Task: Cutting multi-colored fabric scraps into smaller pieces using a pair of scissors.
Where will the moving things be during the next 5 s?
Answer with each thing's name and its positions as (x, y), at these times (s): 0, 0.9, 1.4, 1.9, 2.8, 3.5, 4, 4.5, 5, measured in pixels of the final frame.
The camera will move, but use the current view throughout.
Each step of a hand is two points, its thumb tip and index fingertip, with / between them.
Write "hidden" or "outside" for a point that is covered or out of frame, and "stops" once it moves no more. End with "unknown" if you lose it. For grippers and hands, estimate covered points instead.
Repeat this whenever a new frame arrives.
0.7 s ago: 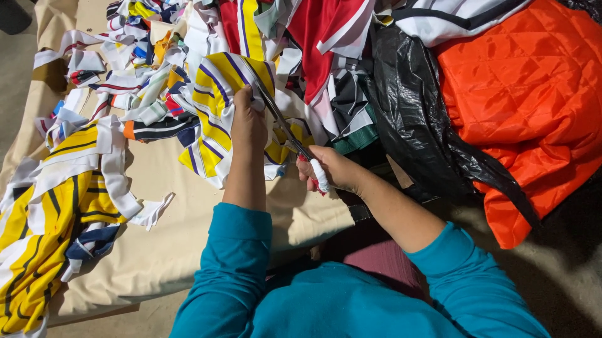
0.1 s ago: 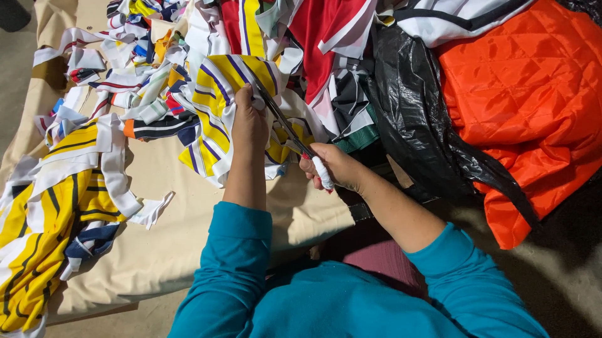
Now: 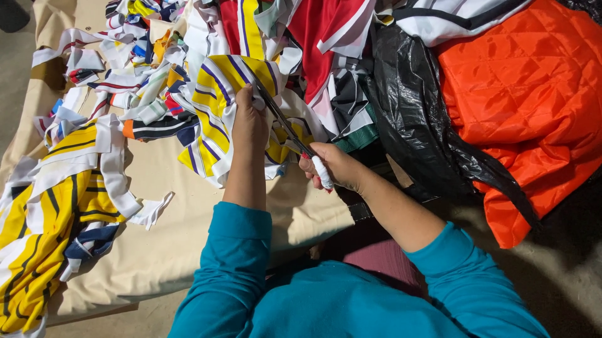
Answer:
left hand: (248, 83)/(248, 82) (256, 86)/(251, 87) (250, 77)/(248, 79) (249, 78)/(258, 87) (242, 70)/(257, 70) (258, 74)/(256, 81) (247, 78)/(253, 85) (250, 84)/(253, 82) (235, 79)/(246, 83)

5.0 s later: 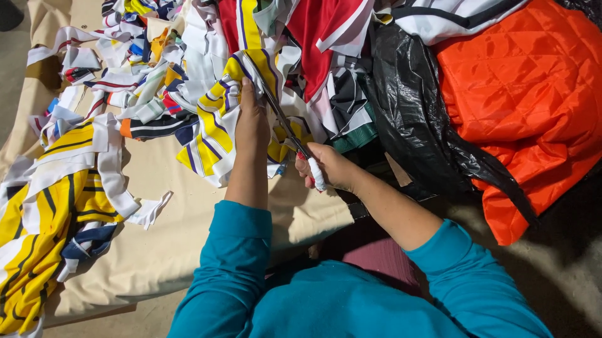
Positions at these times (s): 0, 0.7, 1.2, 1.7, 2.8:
left hand: (233, 78)/(244, 82) (224, 89)/(254, 95) (220, 110)/(249, 101) (225, 126)/(241, 116) (255, 84)/(257, 82)

